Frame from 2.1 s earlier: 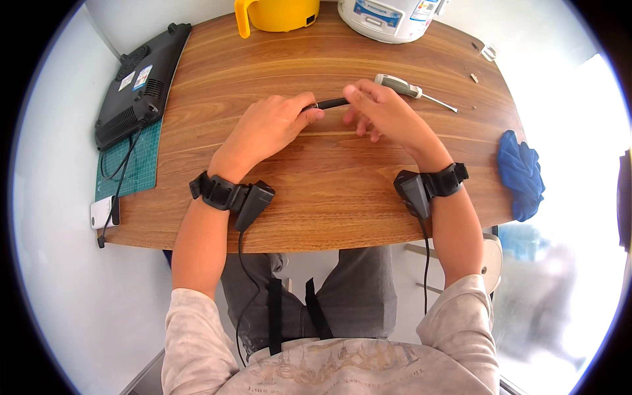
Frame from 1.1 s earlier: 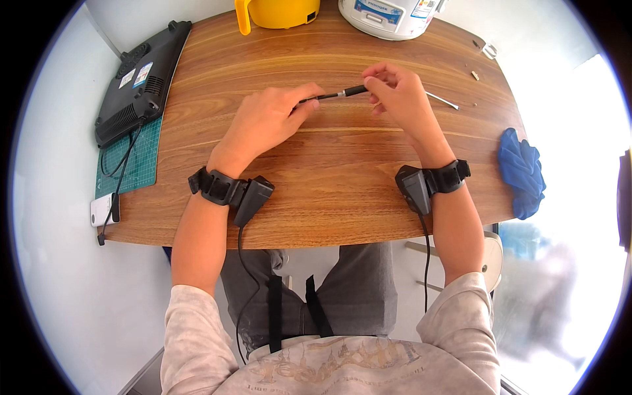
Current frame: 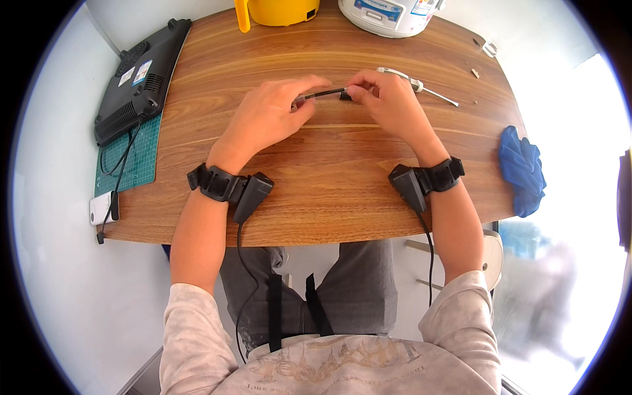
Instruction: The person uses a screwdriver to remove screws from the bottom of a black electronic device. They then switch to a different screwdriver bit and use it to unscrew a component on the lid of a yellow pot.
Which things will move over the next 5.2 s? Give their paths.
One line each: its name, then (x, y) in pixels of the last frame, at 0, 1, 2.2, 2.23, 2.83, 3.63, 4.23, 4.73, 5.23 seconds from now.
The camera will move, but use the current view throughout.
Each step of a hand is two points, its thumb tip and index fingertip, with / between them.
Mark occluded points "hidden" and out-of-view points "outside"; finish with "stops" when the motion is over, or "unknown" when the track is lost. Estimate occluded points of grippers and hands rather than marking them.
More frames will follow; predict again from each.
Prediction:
clear pen barrel with black clip: (296, 101) (291, 96) (343, 86) (343, 87) (342, 92) (340, 91) (350, 77) (345, 87) (342, 87)
left hand: (311, 100)/(321, 87) (302, 100)/(308, 85) (322, 95)/(322, 104) (323, 98)/(324, 106) (333, 119)/(334, 118) (336, 118)/(335, 113) (331, 106)/(332, 103) (330, 104)/(332, 105) (333, 109)/(334, 106)
right hand: (351, 90)/(354, 85) (367, 89)/(367, 87) (365, 68)/(361, 70) (365, 67)/(361, 70) (353, 81)/(354, 71) (350, 86)/(356, 69) (362, 77)/(365, 63) (357, 80)/(361, 65) (352, 83)/(358, 72)

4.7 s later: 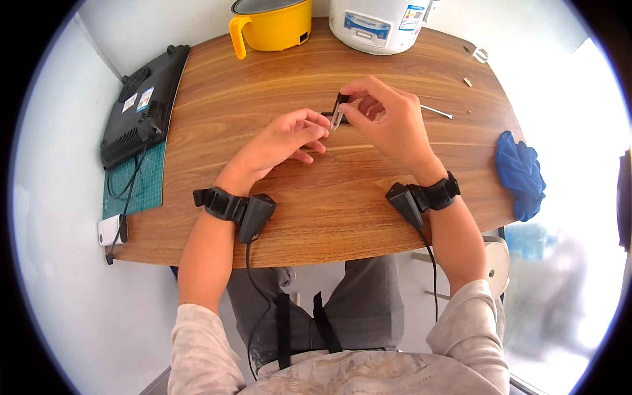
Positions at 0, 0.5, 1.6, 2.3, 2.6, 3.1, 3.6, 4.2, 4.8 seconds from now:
clear pen barrel with black clip: (338, 112) (336, 111) (278, 113) (291, 124) stops
black pen grip section: (345, 119) (345, 119) (345, 119) (345, 119) (345, 119) (350, 137) (354, 133) (356, 131) (350, 131)
pen ink refill: (327, 115) hidden (336, 113) (338, 115) (339, 116) (331, 129) (336, 129) (340, 119) (333, 123)
left hand: (325, 128)/(328, 128) (329, 132)/(330, 129) (279, 79)/(295, 90) (299, 127)/(301, 118) (300, 127)/(301, 118) stops
right hand: (349, 104)/(352, 89) (344, 107)/(350, 95) (362, 111)/(363, 109) (368, 112)/(368, 114) (367, 117)/(368, 117) (357, 136)/(361, 126) (364, 129)/(357, 122) (364, 129)/(363, 120) (357, 130)/(351, 119)

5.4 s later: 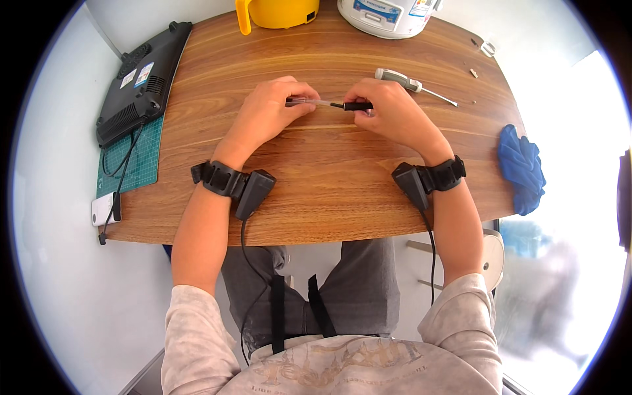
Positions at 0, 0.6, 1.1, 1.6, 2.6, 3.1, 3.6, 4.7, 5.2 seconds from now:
clear pen barrel with black clip: (297, 102) (296, 88) (298, 85) (282, 100) (286, 102) (292, 115) (291, 124) (302, 96) (303, 96)
black pen grip section: (358, 106) (385, 61) (377, 72) (375, 79) (365, 75) (377, 58) (369, 63) (341, 86) (338, 88)
pen ink refill: (334, 104) (296, 51) (286, 42) (269, 55) (300, 56) (321, 81) (326, 89) hidden hidden
left hand: (313, 107)/(313, 98) (299, 63)/(309, 63) (287, 51)/(300, 33) (255, 36)/(275, 77) (298, 63)/(315, 66) (318, 84)/(319, 95) (325, 92)/(324, 102) (321, 103)/(319, 91) (323, 102)/(319, 85)
right hand: (359, 110)/(352, 101) (378, 67)/(386, 51) (369, 75)/(378, 60) (367, 80)/(373, 65) (362, 78)/(362, 70) (380, 56)/(371, 50) (376, 58)/(364, 56) (343, 88)/(352, 94) (347, 74)/(357, 90)

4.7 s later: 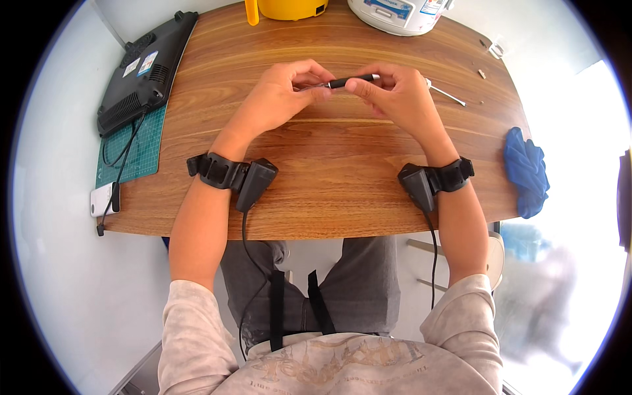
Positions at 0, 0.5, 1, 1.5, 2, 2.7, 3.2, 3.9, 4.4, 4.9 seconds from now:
clear pen barrel with black clip: (311, 88) (312, 88) (310, 90) (312, 88) (313, 88) (313, 46) (310, 47) (300, 48) (116, 113) (124, 141)
black pen grip section: (352, 80) (348, 82) (344, 86) (347, 82) (345, 86) (366, 63) (356, 65) (348, 76) (139, 133) (130, 134)
left hand: (331, 96)/(328, 84) (332, 95)/(328, 78) (332, 96)/(329, 79) (330, 96)/(327, 80) (331, 95)/(327, 78) (267, 28)/(322, 42) (270, 33)/(312, 41) (277, 36)/(309, 43) (136, 100)/(141, 100) (127, 142)/(125, 136)
right hand: (353, 82)/(363, 88) (359, 68)/(367, 85) (356, 83)/(367, 88) (355, 81)/(362, 74) (355, 77)/(367, 98) (380, 52)/(376, 87) (371, 55)/(371, 92) (362, 68)/(363, 103) (351, 80)/(359, 107) (345, 88)/(354, 105)

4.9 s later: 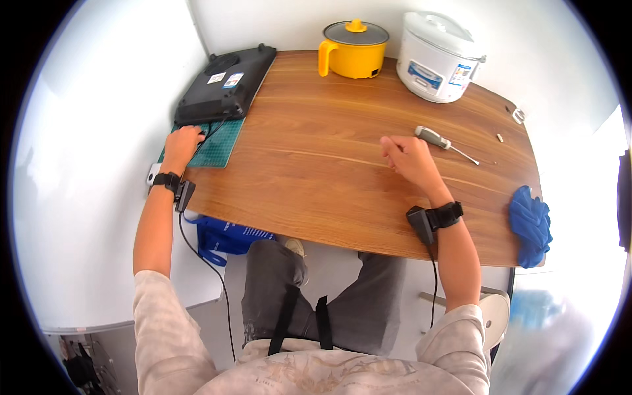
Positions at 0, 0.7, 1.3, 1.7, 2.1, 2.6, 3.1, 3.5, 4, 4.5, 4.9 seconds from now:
clear pen barrel with black clip: (200, 134) (187, 136) stops
yellow pot: (355, 54) (359, 54) (355, 59) (369, 111) (385, 132) (385, 132) (385, 132) (372, 124) (375, 102) stops
glass lid with yellow knob: (355, 32) (359, 32) (356, 36) (372, 84) (379, 103) (374, 101) (353, 80) (279, 189) (306, 191) (312, 178) (321, 182)
screwdriver with gray and white handle: (439, 141) (439, 141) (439, 141) (439, 141) (439, 141) (440, 143) (442, 137) (425, 140) (415, 136) (443, 146) (400, 158)
left hand: (201, 136)/(200, 131) (331, 55)/(314, 48) (350, 72)/(346, 69) (355, 135)/(353, 129) (361, 168)/(358, 157) (383, 88)/(380, 82) (332, 62)/(334, 62) (270, 174)/(282, 172) (295, 175)/(309, 173) (265, 150)/(316, 162) (278, 158)/(321, 162)
right hand: (383, 140)/(389, 155) (395, 140)/(400, 145) (399, 136)/(401, 140) (428, 147)/(432, 132) (437, 150)/(440, 142) (434, 151)/(438, 143) (432, 148)/(440, 140) (396, 138)/(408, 115) (407, 135)/(413, 108) (438, 127)/(422, 126) (408, 129)/(410, 128)

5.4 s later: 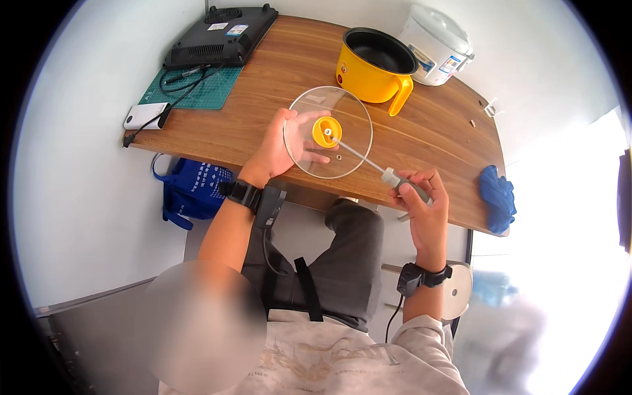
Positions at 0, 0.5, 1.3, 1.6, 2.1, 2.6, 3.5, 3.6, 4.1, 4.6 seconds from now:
screwdriver with gray and white handle: (395, 181) (383, 184) (378, 182) (378, 180) (387, 171) (374, 152) (373, 125) (367, 123) (379, 112) (387, 121)
left hand: (294, 105)/(330, 113) (310, 117)/(332, 114) (309, 116)/(332, 114) (308, 115)/(331, 114) (302, 104)/(333, 116) (306, 100)/(332, 111) (307, 102)/(328, 107) (304, 101)/(326, 107) (309, 112)/(328, 120) (310, 111)/(329, 122)
right hand: (400, 186)/(409, 181) (384, 193)/(395, 190) (380, 190)/(390, 188) (379, 190)/(388, 187) (390, 184)/(395, 172) (371, 142)/(379, 145) (364, 112)/(393, 103) (353, 115)/(384, 110) (377, 96)/(395, 99) (390, 105)/(405, 112)

